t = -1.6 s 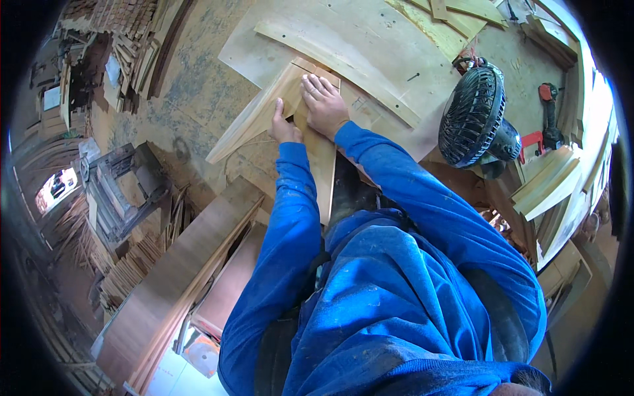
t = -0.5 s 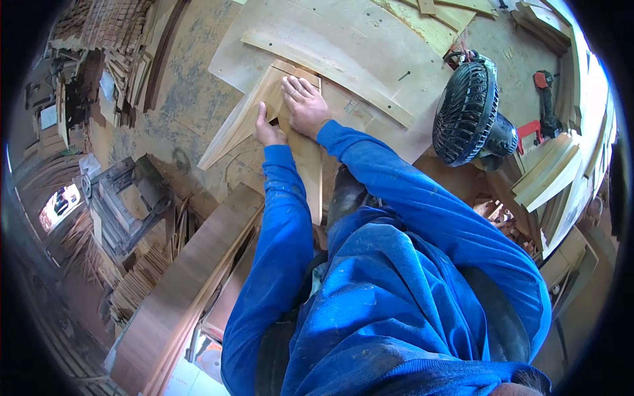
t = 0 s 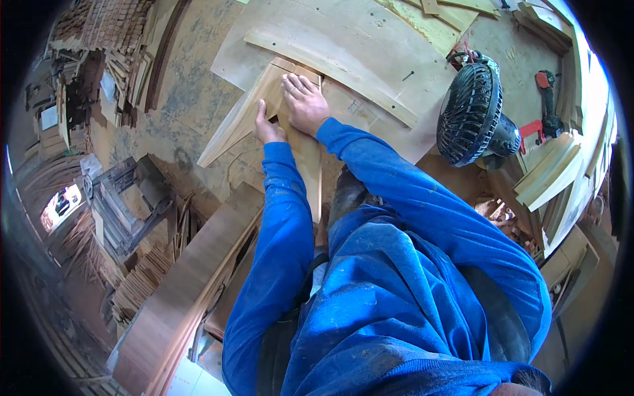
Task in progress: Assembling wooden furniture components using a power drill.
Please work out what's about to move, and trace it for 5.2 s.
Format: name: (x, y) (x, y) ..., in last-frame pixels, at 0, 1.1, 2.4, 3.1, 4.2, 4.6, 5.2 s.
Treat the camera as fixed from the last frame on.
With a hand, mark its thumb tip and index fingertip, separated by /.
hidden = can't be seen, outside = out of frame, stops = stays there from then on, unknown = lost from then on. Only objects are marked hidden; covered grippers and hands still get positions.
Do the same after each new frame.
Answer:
V-shaped wooden leg assembly: (274, 96) (303, 121) (316, 114) (315, 114) (308, 110) (303, 109) (298, 108)
left hand: (260, 100)/(264, 97) (287, 124)/(288, 120) (305, 117)/(291, 119) (303, 114)/(290, 118) (296, 109)/(287, 111) (292, 109)/(285, 109) (285, 108)/(283, 105)
right hand: (291, 107)/(284, 86) (323, 134)/(316, 110) (333, 123)/(326, 99) (331, 122)/(323, 98) (324, 118)/(317, 93) (320, 118)/(314, 93) (317, 117)/(310, 93)

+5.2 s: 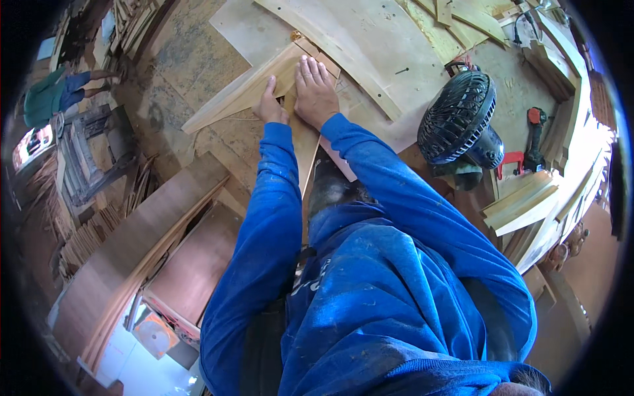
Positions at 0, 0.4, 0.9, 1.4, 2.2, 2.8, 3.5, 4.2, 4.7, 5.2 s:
V-shaped wooden leg assembly: (283, 79) (280, 78) (278, 76) (279, 74) (274, 72) (273, 68) (268, 64) (264, 61) stops
left hand: (270, 77)/(269, 74) (269, 76)/(268, 76) (266, 76)/(266, 76) (266, 73)/(267, 71) (259, 70)/(263, 66) (261, 66)/(260, 66) (258, 63)/(259, 63) (254, 59)/(252, 60) (249, 56)/(252, 54) (247, 55)/(250, 55)
right hand: (300, 91)/(299, 65) (296, 89)/(297, 65) (293, 87)/(294, 62) (291, 84)/(293, 61) (287, 82)/(289, 58) (285, 79)/(287, 54) (282, 75)/(283, 50) (278, 71)/(279, 47) (276, 69)/(277, 45) (273, 67)/(275, 43)

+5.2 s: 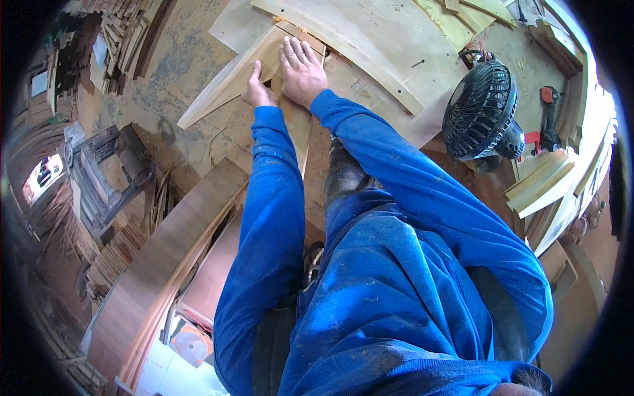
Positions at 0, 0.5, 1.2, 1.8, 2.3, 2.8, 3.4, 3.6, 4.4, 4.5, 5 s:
V-shaped wooden leg assembly: (269, 62) (265, 59) (310, 109) (333, 105) (319, 93) (314, 86) (308, 82) (306, 80) (293, 77) (296, 74) (289, 72)
left hand: (255, 61)/(258, 60) (254, 57)/(254, 57) (294, 110)/(299, 103) (324, 103)/(308, 102) (309, 93)/(294, 93) (303, 86)/(290, 89) (297, 81)/(286, 84) unknown
right hand: (285, 71)/(283, 46) (282, 67)/(278, 43) (325, 127)/(324, 99) (342, 118)/(346, 87) unknown

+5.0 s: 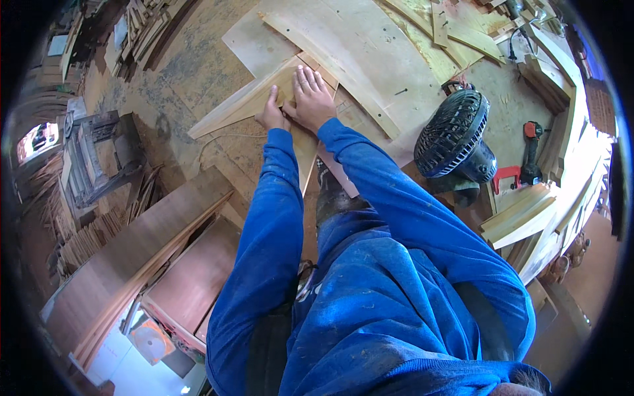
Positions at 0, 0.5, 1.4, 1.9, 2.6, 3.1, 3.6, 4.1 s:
V-shaped wooden leg assembly: (284, 88) (285, 85) (280, 83) (280, 82) (278, 79) stops
left hand: (275, 88)/(270, 86) (277, 85)/(273, 84) (271, 82)/(267, 81) (270, 81)/(267, 79) (268, 78)/(265, 78) (266, 78)/(263, 78) stops

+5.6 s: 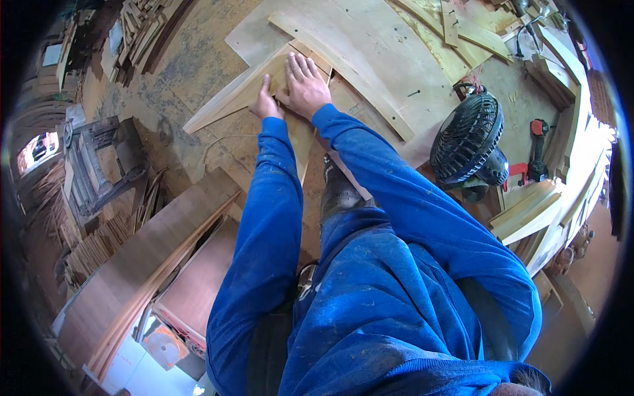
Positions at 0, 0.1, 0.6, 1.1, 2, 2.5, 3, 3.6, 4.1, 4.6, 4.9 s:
V-shaped wooden leg assembly: (277, 76) (276, 76) (271, 70) (235, 121) (314, 172) (319, 134) (312, 121) (305, 107) (300, 105) (296, 101) (293, 99)
left hand: (266, 77)/(264, 78) (265, 76)/(263, 76) (260, 68)/(259, 72) (195, 134)/(198, 120) (290, 183)/(302, 171) (326, 144)/(319, 137) (310, 125)/(302, 118) (301, 107)/(288, 104) (296, 105)/(287, 101) (291, 103)/(283, 98) (288, 101)/(279, 96)

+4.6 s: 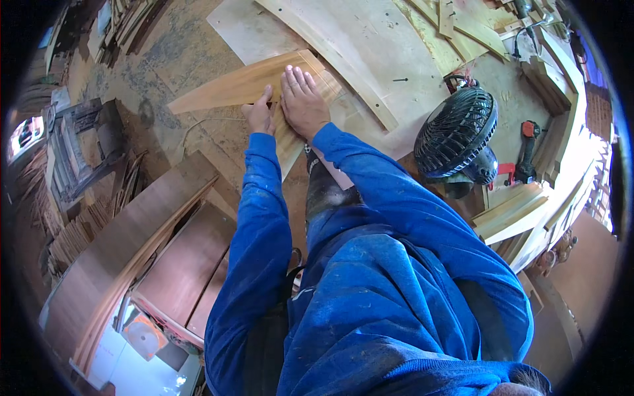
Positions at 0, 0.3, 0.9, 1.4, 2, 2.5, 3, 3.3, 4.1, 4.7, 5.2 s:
V-shaped wooden leg assembly: (274, 84) (272, 82) (267, 76) (261, 73) (257, 69) (252, 66) (253, 64) (253, 63) (251, 59) (236, 52) (257, 101)
left hand: (270, 86)/(262, 81) (267, 84)/(258, 79) (262, 77)/(254, 72) (257, 76)/(250, 70) (253, 73)/(248, 67) (248, 71)/(243, 66) (248, 67)/(242, 63) (248, 66)/(241, 62) (246, 63)/(241, 58) (231, 55)/(232, 54) (255, 103)/(253, 99)
right hand: (283, 96)/(286, 73) (281, 92)/(283, 71) (276, 87)/(278, 65) (271, 83)/(273, 61) (266, 82)/(269, 58) (261, 79)/(265, 56) stops

